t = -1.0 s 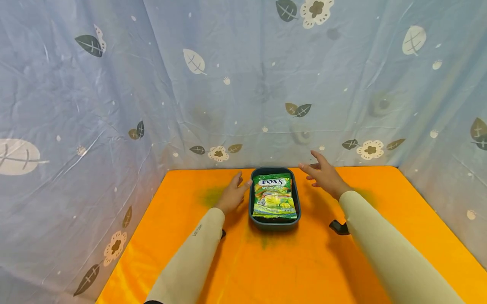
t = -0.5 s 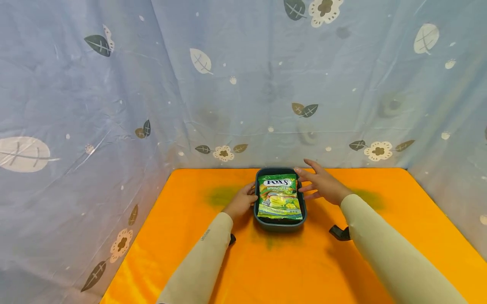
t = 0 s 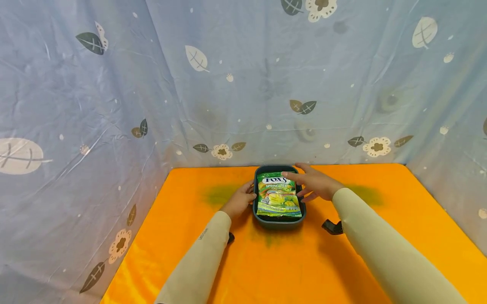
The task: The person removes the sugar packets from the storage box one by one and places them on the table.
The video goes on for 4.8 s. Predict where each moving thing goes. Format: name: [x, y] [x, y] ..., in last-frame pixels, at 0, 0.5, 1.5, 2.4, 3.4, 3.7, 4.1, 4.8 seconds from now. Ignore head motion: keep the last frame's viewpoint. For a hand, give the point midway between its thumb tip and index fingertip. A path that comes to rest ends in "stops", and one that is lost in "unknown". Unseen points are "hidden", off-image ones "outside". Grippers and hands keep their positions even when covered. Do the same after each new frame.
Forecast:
green Fox's candy packet: [279, 195] [278, 193] [276, 190] [292, 181] [322, 173] [328, 175] [326, 183] [327, 188]
right hand: [292, 168] [287, 173] [278, 183] [295, 172] [327, 164] [333, 166] [331, 174] [336, 180]

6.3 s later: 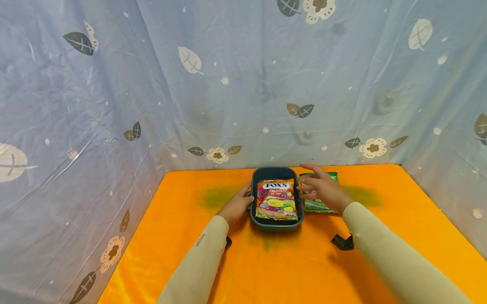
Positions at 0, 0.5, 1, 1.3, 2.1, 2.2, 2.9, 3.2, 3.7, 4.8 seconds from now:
orange Fox's Fruits candy packet: [276, 200] [276, 200] [277, 202] [276, 202] [274, 198] [275, 198] [276, 192] [285, 186] [299, 185] [339, 184]
right hand: [303, 171] [293, 173] [285, 178] [281, 184] [276, 191] [275, 191] [279, 186] [289, 179] [305, 178] [345, 176]

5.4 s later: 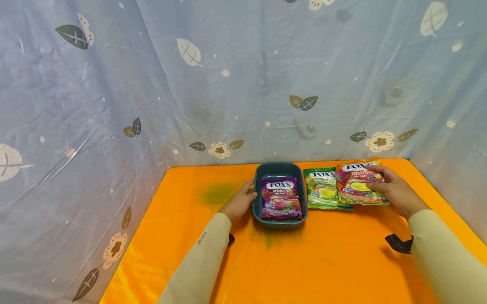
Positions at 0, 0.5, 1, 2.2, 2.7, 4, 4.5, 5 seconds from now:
orange Fox's Fruits candy packet: [361, 184] [371, 186] [373, 190] stops
right hand: [371, 173] [380, 176] [381, 178] [387, 165] [353, 155] [282, 175] [280, 181] [279, 185]

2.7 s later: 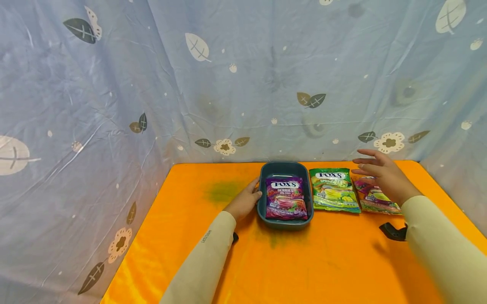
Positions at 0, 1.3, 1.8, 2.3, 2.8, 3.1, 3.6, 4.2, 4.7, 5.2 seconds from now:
purple Fox's Berries candy packet: [286, 198] [286, 198] [282, 197] [283, 198] [282, 197] [283, 197] [282, 192] [290, 188] [312, 190] [337, 198]
right hand: [362, 156] [288, 174] [286, 181] [284, 185] [284, 183] [281, 188] [283, 186] [294, 181] [316, 181] [343, 191]

